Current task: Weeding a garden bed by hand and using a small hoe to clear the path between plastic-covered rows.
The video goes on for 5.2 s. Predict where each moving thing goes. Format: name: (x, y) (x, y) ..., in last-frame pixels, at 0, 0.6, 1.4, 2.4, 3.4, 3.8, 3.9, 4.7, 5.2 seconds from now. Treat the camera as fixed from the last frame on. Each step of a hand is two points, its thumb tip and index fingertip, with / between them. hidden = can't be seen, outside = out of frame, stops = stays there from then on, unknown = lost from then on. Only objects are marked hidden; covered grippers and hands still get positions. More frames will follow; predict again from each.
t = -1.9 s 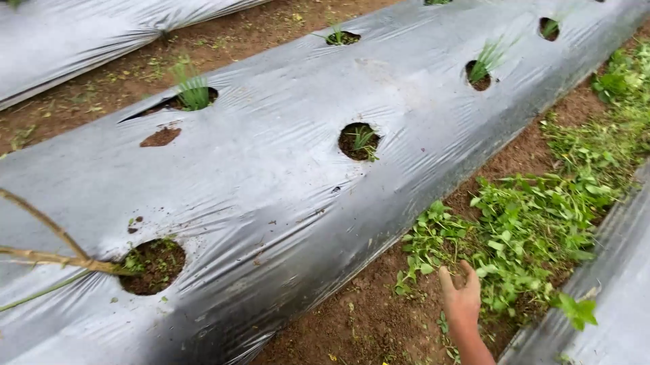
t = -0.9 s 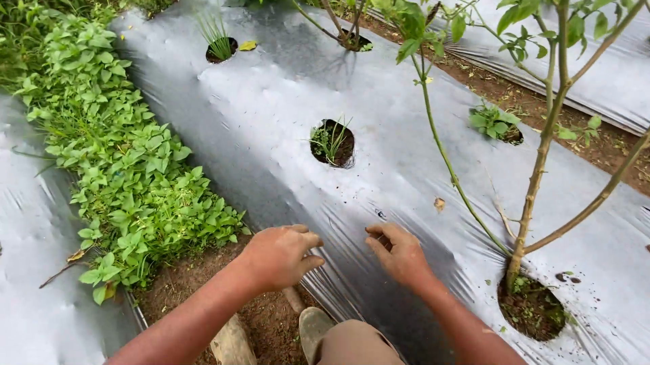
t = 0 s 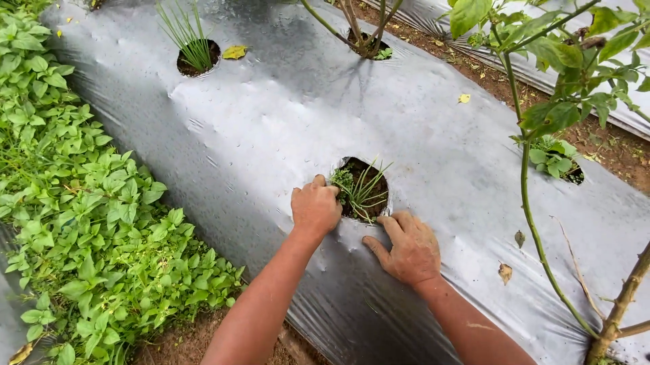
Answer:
small tuft of fine-leaved weeds: (341, 181) (339, 176) (343, 178) (343, 148) (343, 162) (343, 168) (341, 160) (340, 152) (340, 147)
left hand: (337, 202)/(336, 198) (322, 171)/(324, 168) (335, 176)/(334, 181) (344, 150)/(337, 156) (340, 190)/(343, 183) (337, 175)/(334, 173) (337, 169)/(336, 163) (343, 170)/(345, 169) (350, 150)/(334, 159)

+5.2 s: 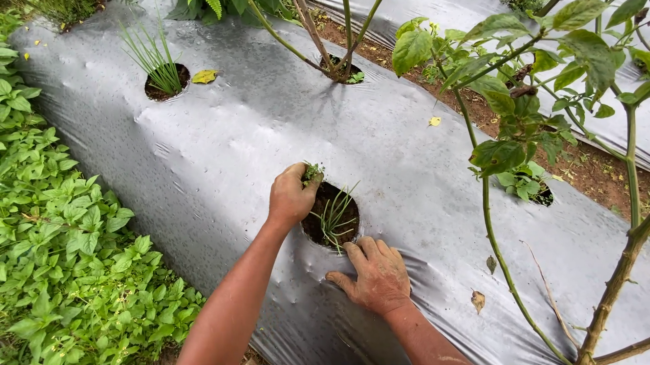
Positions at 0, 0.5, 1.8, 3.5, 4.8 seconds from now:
small wooden-handled hoe: hidden hidden hidden outside (162, 337)
left hand: (321, 176)/(304, 185) (301, 210)/(320, 205) (316, 244)/(320, 245) unknown
right hand: (326, 274)/(348, 246) (327, 274)/(348, 246) (330, 275)/(347, 249) (309, 307)/(309, 281) outside/(198, 348)

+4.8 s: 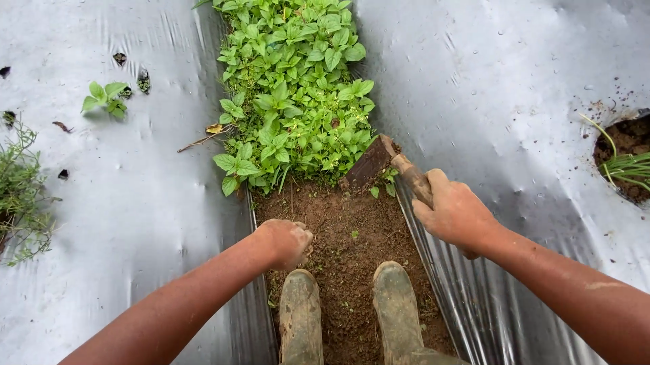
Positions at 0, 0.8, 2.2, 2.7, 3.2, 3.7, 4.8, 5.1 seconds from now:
small wooden-handled hoe: (402, 166) (415, 121) (377, 133) (375, 155) (372, 175) (381, 140) (373, 160) (378, 169)
loose bunch of leafy weeds and grass: (330, 167) (330, 167) (312, 187) (311, 190) (331, 177) (346, 191) (340, 195) (339, 197)
left hand: (310, 258)/(303, 243) (317, 162)/(336, 139) (289, 198)/(297, 194) (287, 196)/(297, 192) (331, 173)/(372, 159) (329, 200)/(333, 201) (321, 215)/(333, 213) (319, 218)/(330, 214)
right hand: (413, 202)/(429, 194) (401, 143)/(414, 140) (373, 159)/(378, 158) (374, 177)/(378, 175) (361, 203)/(376, 185) (373, 170)/(380, 171) (378, 189)/(385, 187) (378, 195)/(384, 193)

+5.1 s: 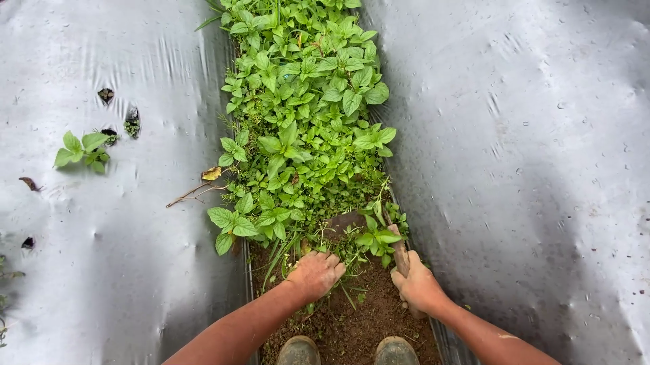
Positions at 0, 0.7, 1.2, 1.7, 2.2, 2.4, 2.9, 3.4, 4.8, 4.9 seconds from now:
small wooden-handled hoe: (394, 234) (399, 254) (400, 265) (409, 239) (408, 287) (405, 265) (413, 243) (397, 299) (412, 241) (410, 240)
loose bunch of leafy weeds and grass: (345, 251) (344, 260) (356, 270) (352, 272) (346, 278) (341, 280) (337, 283) (335, 307) (286, 284) (304, 288)
left hand: (321, 276)/(334, 270) (315, 276)/(326, 271) (316, 268)/(345, 252) (344, 281)/(356, 279) (340, 298)/(350, 289) (337, 310)/(351, 299) (336, 312)/(347, 301) (335, 323)/(342, 313) (306, 303)/(322, 300) (326, 313)/(356, 313)
right hand: (391, 267)/(398, 264) (397, 278)/(401, 266) (396, 305)/(409, 306) (404, 276)/(412, 273) (402, 322)/(411, 320) (399, 305)/(411, 306) (401, 288)/(408, 286) (407, 337)/(413, 331) (403, 282)/(412, 275) (402, 281)/(411, 275)

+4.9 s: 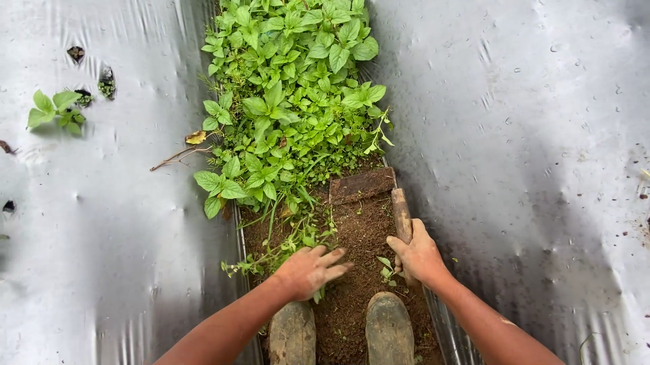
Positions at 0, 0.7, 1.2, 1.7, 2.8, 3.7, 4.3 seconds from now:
small wooden-handled hoe: (398, 199) (403, 196) (435, 178) (399, 206) (368, 231) (390, 199) (359, 187)
loose bunch of leafy weeds and grass: (295, 249) (330, 246) (361, 229) (310, 246) (279, 254) (274, 257) (273, 254)
left hand: (317, 272)/(346, 271) (360, 277)/(382, 291) (379, 215)/(391, 198) (324, 264)/(332, 261) (270, 269)/(284, 262) (261, 271)/(278, 261) (252, 273)/(271, 264)
right hand: (390, 239)/(400, 232) (397, 235)/(406, 230) (421, 219)/(430, 216) (388, 243)/(396, 239) (368, 266)/(372, 261) (368, 235)/(377, 230) (350, 224)/(357, 220)

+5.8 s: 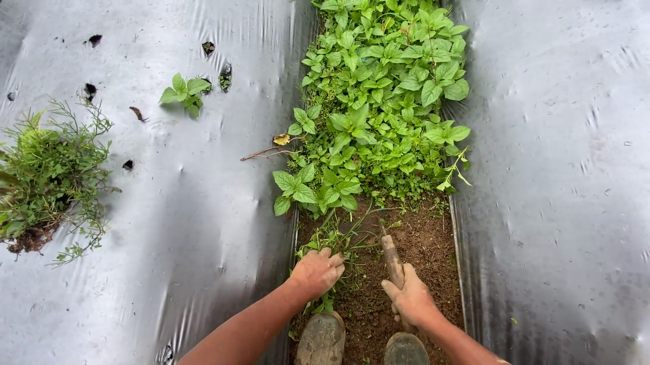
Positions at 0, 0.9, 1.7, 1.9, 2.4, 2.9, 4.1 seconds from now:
small wooden-handled hoe: (388, 244) (394, 223) (391, 261) (440, 230) (421, 219) (401, 197) (391, 194)
loose bunch of leafy weeds and grass: (325, 258) (321, 263) (329, 272) (330, 267) (329, 268) (327, 268) (330, 256)
left hand: (331, 276)/(337, 269) (301, 273)/(315, 269) stops
right hand: (386, 284)/(392, 274) (387, 254)/(394, 247) (395, 298)/(399, 292) (409, 263)/(416, 260) (401, 252)/(409, 249) (385, 230)/(392, 226) (384, 231)/(391, 225)

